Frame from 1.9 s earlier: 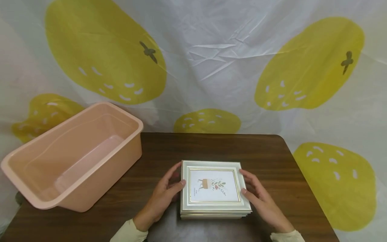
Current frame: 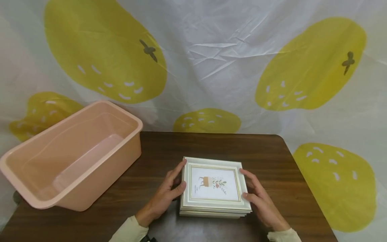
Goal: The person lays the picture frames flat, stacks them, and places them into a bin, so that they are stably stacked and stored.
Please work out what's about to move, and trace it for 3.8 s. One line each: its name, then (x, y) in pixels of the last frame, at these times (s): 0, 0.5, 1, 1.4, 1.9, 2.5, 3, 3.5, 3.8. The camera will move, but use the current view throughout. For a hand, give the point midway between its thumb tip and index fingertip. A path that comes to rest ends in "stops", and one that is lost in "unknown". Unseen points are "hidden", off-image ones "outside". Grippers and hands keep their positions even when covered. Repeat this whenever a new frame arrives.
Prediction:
stack of white picture frames: (213, 186) (216, 188) (216, 189) (215, 189) (213, 187) (209, 184) (203, 177) (187, 162) (172, 151)
left hand: (188, 168) (189, 169) (188, 172) (186, 170) (184, 168) (181, 164) (172, 161) (152, 147) (135, 138)
right hand: (240, 178) (241, 177) (241, 177) (240, 175) (239, 173) (237, 170) (233, 161) (221, 144) (210, 131)

